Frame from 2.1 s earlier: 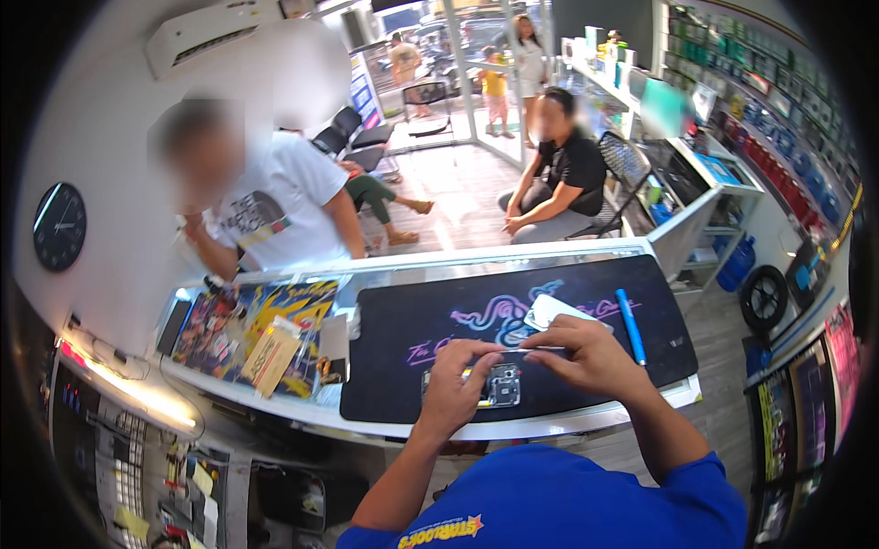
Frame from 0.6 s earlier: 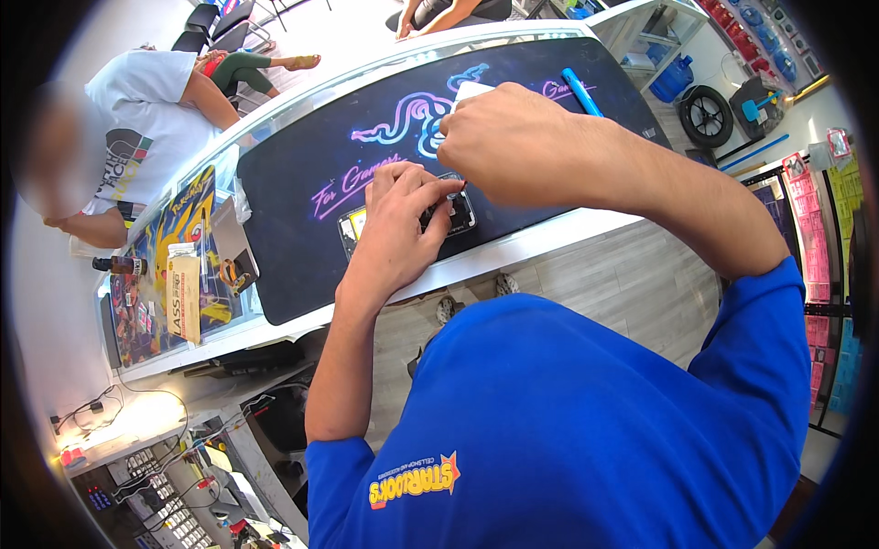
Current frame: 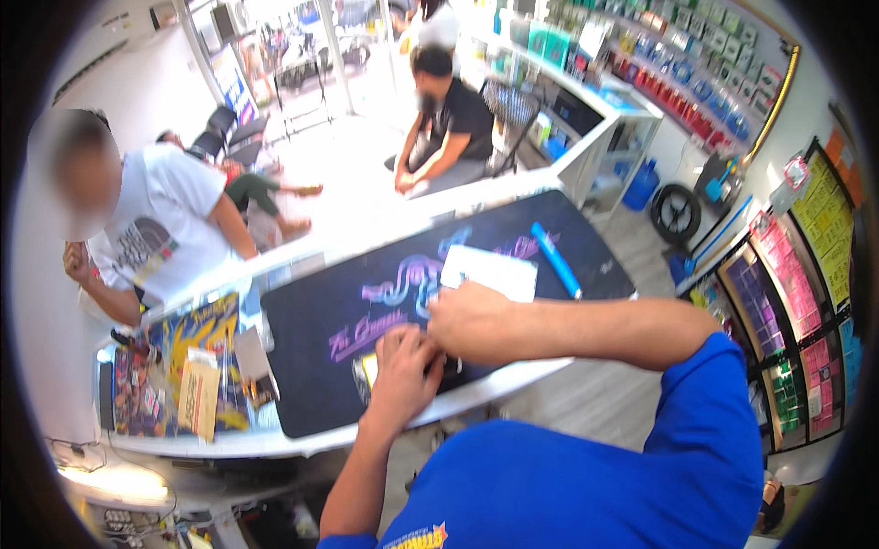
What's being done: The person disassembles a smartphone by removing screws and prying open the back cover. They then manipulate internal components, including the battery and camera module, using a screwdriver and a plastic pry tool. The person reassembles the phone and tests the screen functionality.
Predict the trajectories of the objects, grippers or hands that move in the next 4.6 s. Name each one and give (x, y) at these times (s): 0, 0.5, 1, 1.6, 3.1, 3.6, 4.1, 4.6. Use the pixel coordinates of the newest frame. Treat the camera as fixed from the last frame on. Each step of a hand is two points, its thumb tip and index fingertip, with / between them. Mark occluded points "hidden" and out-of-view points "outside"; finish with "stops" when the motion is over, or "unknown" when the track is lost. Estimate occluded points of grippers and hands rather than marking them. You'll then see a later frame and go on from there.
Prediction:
silver precision screwdriver: hidden hidden hidden (452, 331) (467, 302) (486, 301) (484, 308) (491, 299)
left hand: (443, 360)/(442, 346) (449, 360)/(447, 344) (452, 357)/(449, 342) (448, 344)/(444, 335) (429, 329)/(427, 316) (429, 335)/(429, 329) (430, 343)/(430, 333) (453, 346)/(443, 339)
right hand: (459, 340)/(460, 334) (462, 336)/(463, 325) (467, 336)/(461, 325) (471, 330)/(463, 319) (469, 310)/(474, 299) (483, 310)/(487, 300) (483, 315)/(486, 306) (495, 301)/(498, 292)

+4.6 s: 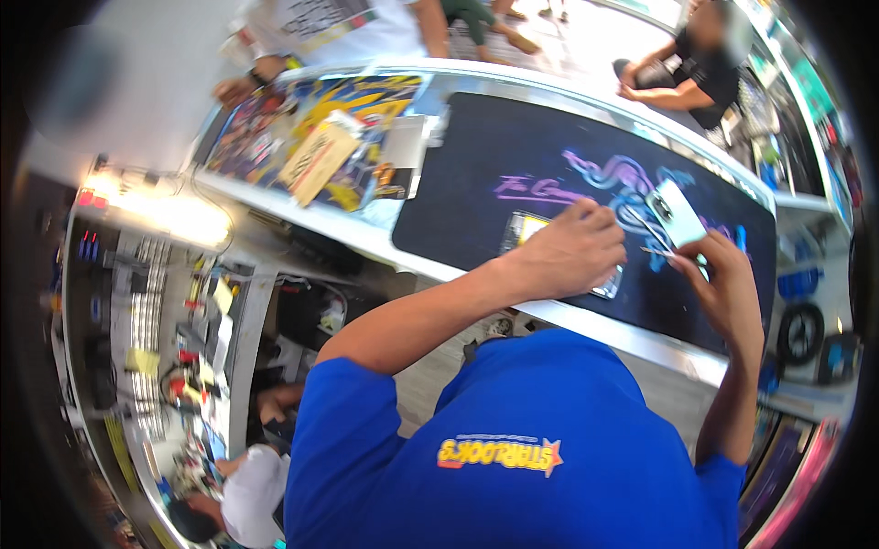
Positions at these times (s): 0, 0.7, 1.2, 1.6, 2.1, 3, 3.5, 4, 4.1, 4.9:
silver precision screwdriver: (676, 257) (680, 203) (651, 173) (483, 166) (388, 285) (657, 267) (627, 262) (629, 258) (632, 257) (672, 257)
left hand: (611, 270)/(609, 255) (630, 220)/(624, 213) (598, 207)/(594, 203) (445, 259)/(443, 258) (380, 361)/(382, 358) (614, 274)/(613, 263) (597, 260)/(609, 255) (603, 261)/(614, 257) (602, 261)/(616, 255) (611, 263)/(611, 250)
right hand: (679, 262)/(686, 255) (691, 209)/(688, 199) (670, 177)/(663, 165) (495, 155)/(480, 151) (396, 281)/(400, 266) (660, 278)/(663, 272) (645, 255)/(650, 253) (645, 253)/(652, 250) (648, 253)/(656, 251) (661, 267)/(668, 261)

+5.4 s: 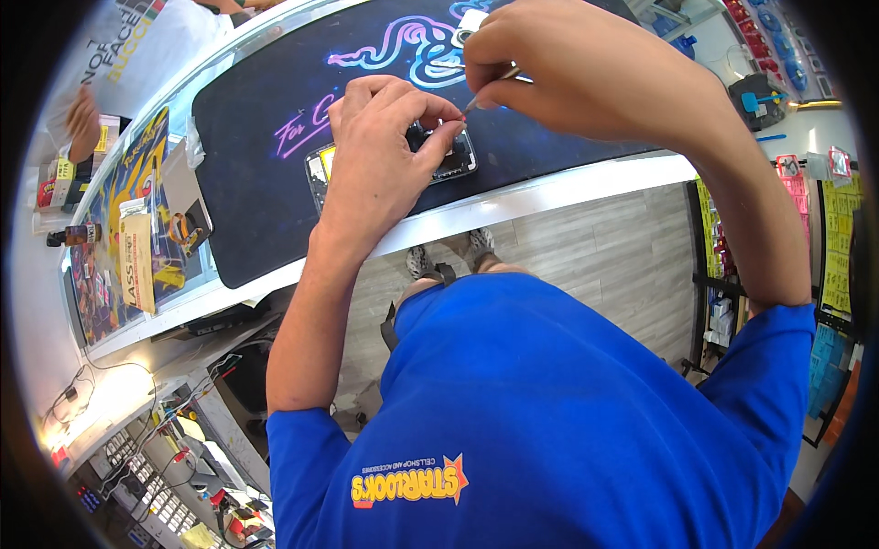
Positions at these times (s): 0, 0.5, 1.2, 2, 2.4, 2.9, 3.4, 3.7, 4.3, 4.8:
silver precision screwdriver: (500, 78) (466, 116) (465, 115) hidden hidden (477, 119) (503, 62) (533, 89) (538, 87) (500, 65)
left hand: (453, 130)/(450, 120) (437, 143)/(448, 123) (441, 147)/(448, 123) (407, 202)/(351, 122) (414, 198)/(354, 123) (417, 197)/(359, 126) (324, 147)/(305, 127) (302, 115)/(293, 108) (246, 112)/(253, 129) (408, 82)/(407, 74)
right hand: (511, 90)/(515, 90) (502, 95)/(515, 90) (499, 103)/(504, 104) (478, 118)/(455, 95) (460, 123)/(454, 94) (499, 120)/(500, 111) (484, 74)/(491, 63) (522, 97)/(531, 85) (532, 95)/(532, 87) (491, 84)/(482, 58)

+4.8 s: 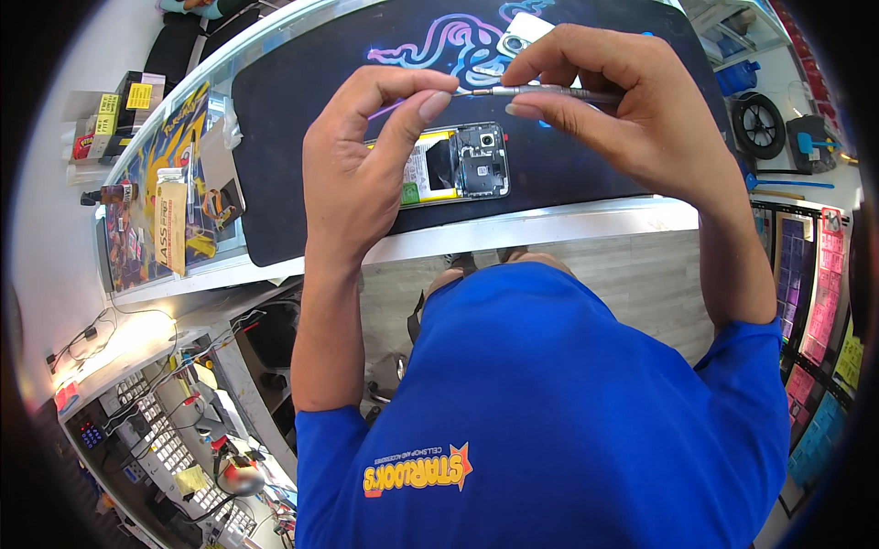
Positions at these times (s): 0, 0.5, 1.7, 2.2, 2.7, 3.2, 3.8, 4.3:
silver precision screwdriver: (538, 91) (541, 97) (450, 160) (457, 156) (462, 152) (466, 150) (485, 98) (517, 107)
left hand: (439, 101)/(441, 89) (446, 109)/(447, 97) (445, 171)/(454, 153) (456, 183)/(439, 129) (465, 188)/(417, 114) (462, 185)/(416, 113) (369, 139)/(364, 121) (245, 165)/(281, 169)
right hand: (526, 113)/(521, 80) (523, 121)/(523, 88) (507, 161)/(526, 154) (494, 162)/(502, 151) (478, 143)/(470, 122) (501, 140)/(490, 130) (465, 113)/(487, 90) (502, 104)/(525, 92)

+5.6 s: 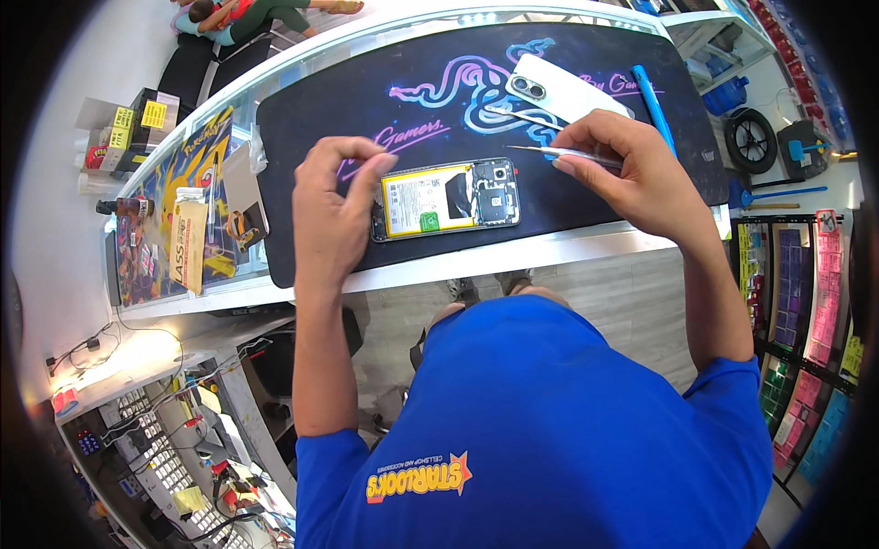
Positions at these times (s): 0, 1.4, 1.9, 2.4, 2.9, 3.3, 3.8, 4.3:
silver precision screwdriver: (566, 152) (557, 128) (542, 132) (513, 190) (478, 221) (471, 230) (473, 226) (475, 222)
left hand: (384, 158)/(377, 157) (470, 146)/(468, 134) (476, 151)/(472, 142) (481, 215)/(476, 205) (466, 235)/(478, 214) (468, 234)/(482, 210) (459, 231)/(457, 199) (462, 249)/(488, 223)
right hand: (563, 160)/(563, 148) (551, 152)/(544, 119) (542, 154)/(543, 129) (538, 213)/(548, 193) (532, 216)/(554, 204) (534, 230)/(548, 214) (510, 228)/(524, 210) (518, 226)/(539, 212)

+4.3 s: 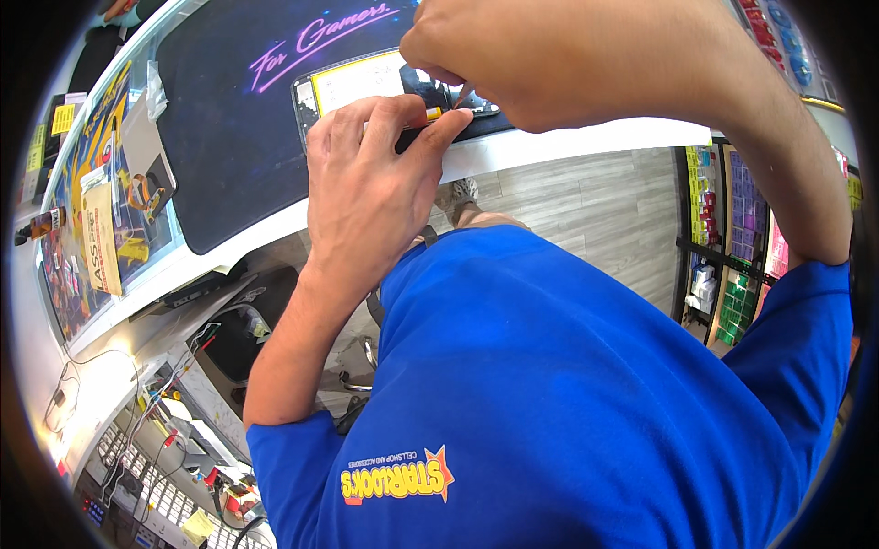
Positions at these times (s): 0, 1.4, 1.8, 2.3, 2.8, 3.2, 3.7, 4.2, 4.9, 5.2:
silver precision screwdriver: (464, 93) (452, 100) (512, 37) (560, 122) (492, 122) (535, 112) (542, 125) (538, 121) (550, 104) (555, 109)
left hand: (423, 156)/(457, 118) (414, 132)/(421, 101) (287, 90)/(283, 79) (277, 44)/(270, 39) (252, 67)/(246, 74) (454, 124)/(444, 95) (463, 112)/(453, 96) (483, 143)/(476, 117) (480, 142)/(487, 115) (486, 141)/(494, 118)
right hand: (532, 92)/(555, 78) (507, 106)/(523, 83) (492, 49)/(517, 26) (560, 121)/(560, 119) (498, 135)/(488, 115) (536, 132)/(514, 101) (537, 151)/(517, 119) (559, 140)/(536, 99) (589, 119)/(556, 81) (589, 122)/(564, 89)

